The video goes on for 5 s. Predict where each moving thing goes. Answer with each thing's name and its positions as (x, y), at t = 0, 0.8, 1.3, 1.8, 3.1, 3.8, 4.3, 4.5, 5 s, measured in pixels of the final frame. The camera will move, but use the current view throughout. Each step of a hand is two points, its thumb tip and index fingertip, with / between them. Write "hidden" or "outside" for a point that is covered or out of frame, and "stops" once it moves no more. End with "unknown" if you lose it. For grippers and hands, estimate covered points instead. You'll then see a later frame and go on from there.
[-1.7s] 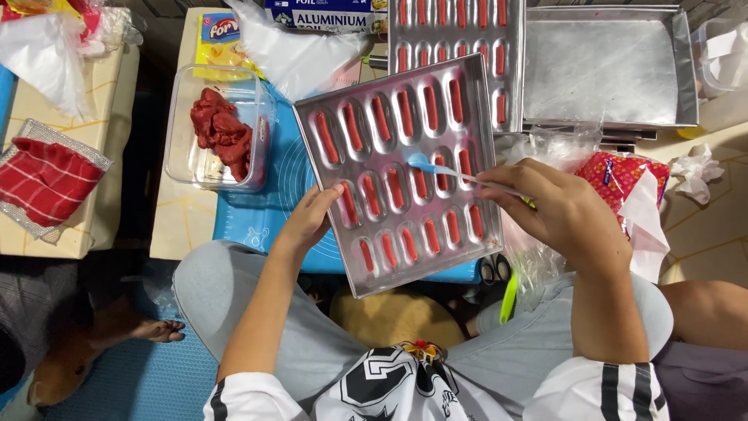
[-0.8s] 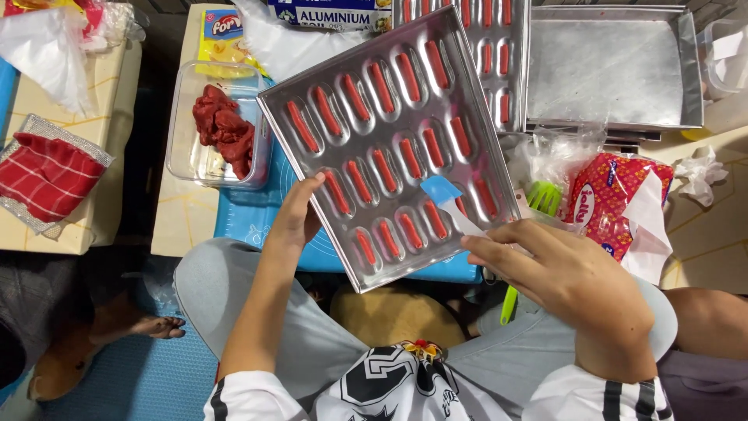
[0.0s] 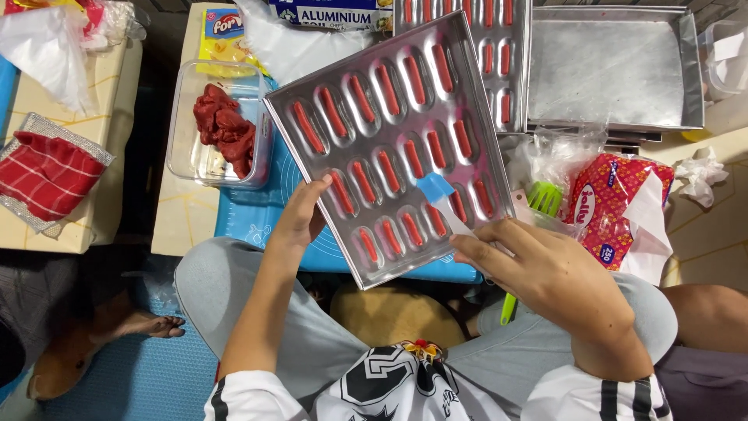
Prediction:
metal cookie mold tray with red dough strips: (390, 152) (395, 156) (408, 174) (411, 179) (402, 151) stops
small blue silicone spatula with clear handle: (456, 221) (454, 216) (445, 193) (445, 195) (451, 244) (440, 244) (439, 242) (431, 251) (418, 256)
left hand: (326, 183)/(339, 174) (331, 186)/(345, 175) (347, 193)/(360, 183) (353, 195)/(367, 187) (327, 178)/(340, 170) (332, 183)/(345, 171) (337, 185)/(350, 177) stops
right hand: (489, 260)/(454, 232) (482, 258)/(469, 228) (477, 225)/(461, 200) (476, 222)/(458, 203) (494, 294)/(453, 264) (472, 282)/(435, 255) (468, 276)/(432, 247) (461, 284)/(426, 258) (449, 297)/(416, 272)

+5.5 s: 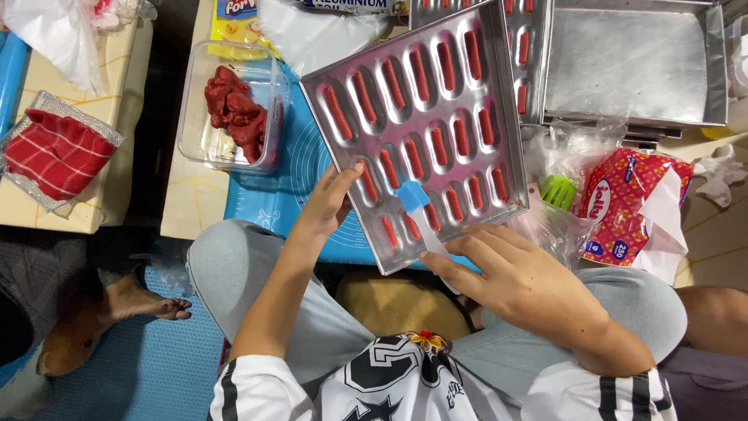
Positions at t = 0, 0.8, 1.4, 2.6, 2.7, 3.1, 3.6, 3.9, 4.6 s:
metal cookie mold tray with red dough strips: (421, 137) (435, 166) (440, 175) (422, 147) (423, 147) (424, 149) (411, 150) (413, 159) (401, 146)
small blue silicone spatula with clear handle: (431, 239) (448, 207) (447, 207) (414, 261) (412, 256) (404, 252) (526, 197) (520, 148) (516, 184)
left hand: (356, 172)/(366, 162) (374, 182)/(386, 169) (376, 181)/(385, 161) (350, 159)/(366, 143) (349, 159)/(365, 141) (348, 160)/(366, 147) (330, 151)/(355, 142) (336, 150)/(355, 142) (316, 146)/(334, 136)
right hand: (461, 279)/(427, 250) (474, 242)/(453, 218) (477, 241)/(456, 217) (452, 300)/(415, 277) (447, 293)/(411, 272) (438, 294)/(402, 273) (572, 254)/(559, 240) (560, 159)/(534, 147) (530, 210)/(515, 192)

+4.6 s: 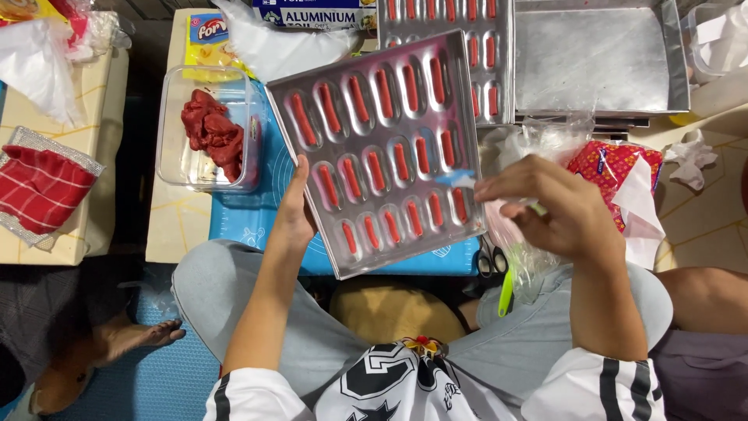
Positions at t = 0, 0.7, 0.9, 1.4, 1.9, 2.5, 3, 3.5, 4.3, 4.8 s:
metal cookie mold tray with red dough strips: (381, 156) (376, 147) (375, 146) (379, 149) (379, 154) (381, 153) (367, 99) (358, 107) (356, 108) (350, 101)
small blue silicone spatula with clear handle: (489, 185) (469, 189) (468, 190) (498, 182) (508, 165) (501, 155) (410, 213) (365, 194) (360, 190) (388, 227)
left hand: (297, 162)/(315, 150) (295, 160)/(314, 144) (293, 159)/(314, 144) (290, 161)/(312, 150) (294, 163)/(313, 146) (295, 161)/(314, 144) (282, 119)/(306, 102) (283, 132)/(296, 111) (274, 122)/(299, 105) (256, 123)/(285, 107)
right hand: (503, 209)/(489, 193) (476, 225)/(469, 207) (475, 227)/(468, 207) (500, 218)/(499, 198) (521, 208)/(517, 183) (514, 189)/(509, 166) (437, 239)/(418, 218) (382, 205)/(363, 196) (368, 206)/(354, 197) (404, 259)/(393, 239)

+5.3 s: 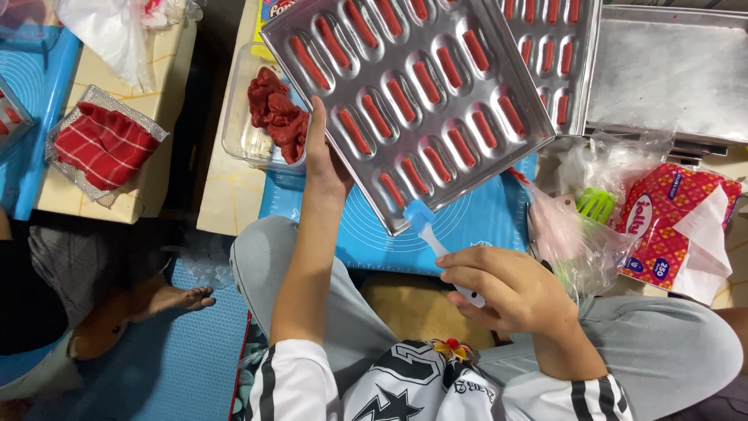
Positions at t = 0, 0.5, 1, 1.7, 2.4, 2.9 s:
small blue silicone spatula with clear handle: (441, 250) (430, 249) (424, 246) (426, 250) (450, 199) (461, 202)
right hand: (453, 292)/(443, 271) (432, 289)/(427, 270) (435, 285)/(419, 265) (431, 286)/(423, 271) (462, 228)/(447, 206) (482, 235)/(465, 213)

